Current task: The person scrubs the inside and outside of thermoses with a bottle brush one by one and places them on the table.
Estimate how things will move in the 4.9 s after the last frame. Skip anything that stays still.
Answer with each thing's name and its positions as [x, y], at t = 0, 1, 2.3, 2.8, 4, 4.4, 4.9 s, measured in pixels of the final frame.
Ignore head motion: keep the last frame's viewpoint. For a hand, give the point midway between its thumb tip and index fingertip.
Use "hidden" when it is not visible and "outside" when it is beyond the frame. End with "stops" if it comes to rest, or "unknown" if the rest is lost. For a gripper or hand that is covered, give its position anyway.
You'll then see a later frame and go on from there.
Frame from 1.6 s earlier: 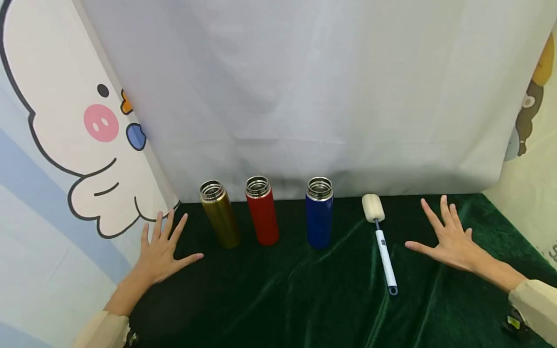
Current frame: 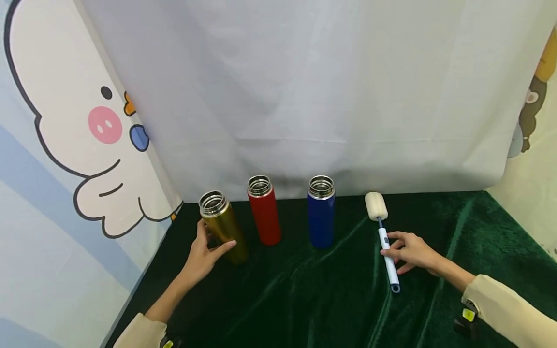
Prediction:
gold thermos: [225, 228] [301, 250] [305, 252] [305, 253] [305, 254] [306, 253] [308, 250]
sponge bottle brush with light blue handle: [385, 242] [402, 222] [413, 170] [370, 173] [305, 191] [306, 222] [328, 223]
left hand: [224, 225] [295, 243] [300, 245] stops
right hand: [375, 240] [385, 224] [415, 169] [388, 148] [300, 166] [300, 200] [333, 201]

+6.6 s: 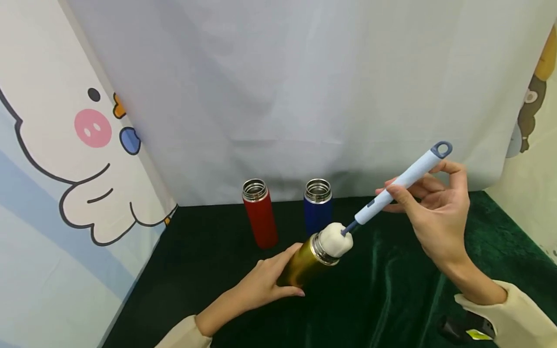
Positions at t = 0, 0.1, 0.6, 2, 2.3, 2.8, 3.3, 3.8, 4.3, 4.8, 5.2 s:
sponge bottle brush with light blue handle: [371, 207] [367, 207] [330, 238] [362, 224] [360, 225] [344, 231] [340, 237] [350, 223] [357, 222] [347, 225] [340, 240]
right hand: [394, 175] [385, 176] [336, 216] [381, 196] [377, 201] [358, 203] [353, 216] [364, 197] [377, 198] [359, 204] [354, 219]

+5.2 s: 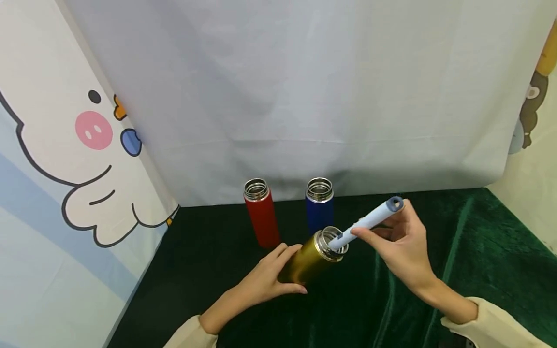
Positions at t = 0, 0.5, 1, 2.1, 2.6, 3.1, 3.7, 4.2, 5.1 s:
sponge bottle brush with light blue handle: [343, 239] [357, 224] [360, 225] [349, 229] [345, 239] [351, 244] [354, 237] [360, 226] [350, 237]
right hand: [356, 218] [371, 198] [375, 204] [362, 204] [357, 218] [352, 231] [364, 215] [373, 197] [355, 219]

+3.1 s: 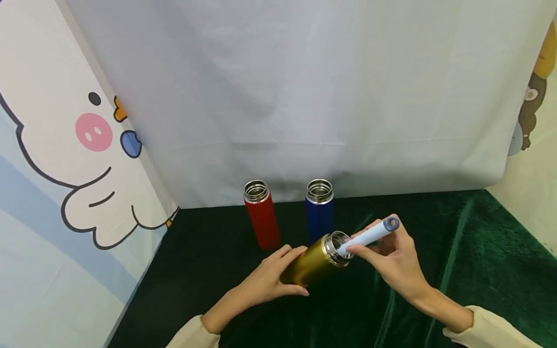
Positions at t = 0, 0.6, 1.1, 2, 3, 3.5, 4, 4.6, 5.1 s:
gold thermos: [316, 260] [318, 259] [319, 259] [320, 259] [316, 259] [313, 259] [313, 256] [319, 258] [324, 269]
sponge bottle brush with light blue handle: [351, 246] [354, 239] [360, 227] [350, 238] [346, 236] [373, 216] [401, 221] [435, 228] [420, 217]
right hand: [352, 232] [364, 217] [373, 199] [355, 220] [359, 208] [390, 189] unknown

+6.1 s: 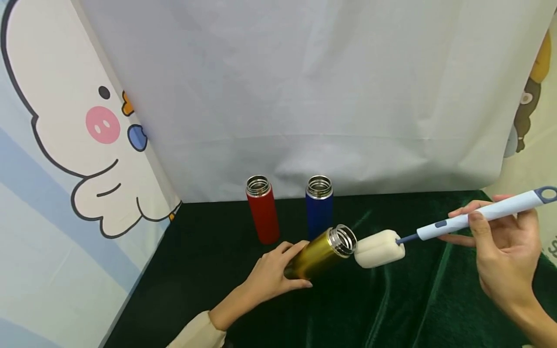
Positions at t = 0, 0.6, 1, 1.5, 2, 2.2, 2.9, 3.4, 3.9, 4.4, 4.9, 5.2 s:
gold thermos: [318, 254] [304, 259] [301, 260] [291, 252] [293, 254] [298, 261] [296, 261] [300, 265] [306, 273] [290, 255] [302, 273] [299, 268]
sponge bottle brush with light blue handle: [443, 227] [412, 220] [365, 235] [364, 264] [363, 267] [357, 246] [360, 257] [364, 260] [368, 235] [367, 269] [356, 226] [360, 252]
left hand: [305, 256] [300, 256] [295, 254] [288, 248] [289, 250] [291, 255] [289, 255] [293, 256] [296, 261] [285, 246] [294, 266] [292, 262]
right hand: [464, 202] [433, 205] [382, 220] [375, 246] [372, 243] [369, 232] [372, 241] [373, 239] [381, 232] [377, 250] [376, 223] [372, 239]

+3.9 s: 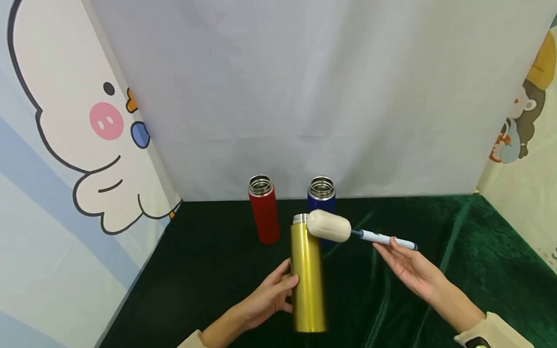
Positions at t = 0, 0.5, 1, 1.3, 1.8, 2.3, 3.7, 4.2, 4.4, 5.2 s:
gold thermos: [307, 273] [291, 255] [303, 273] [300, 268] [298, 262] [303, 273] [292, 251] [301, 263] [304, 270] [298, 261]
sponge bottle brush with light blue handle: [368, 236] [368, 269] [357, 227] [361, 253] [363, 263] [359, 231] [367, 265] [358, 243] [354, 228] [360, 253]
left hand: [297, 260] [286, 246] [295, 266] [293, 262] [290, 252] [296, 262] [286, 245] [294, 255] [296, 261] [292, 252]
right hand: [382, 233] [377, 251] [376, 225] [373, 240] [371, 243] [373, 226] [377, 249] [371, 233] [370, 224] [370, 238]

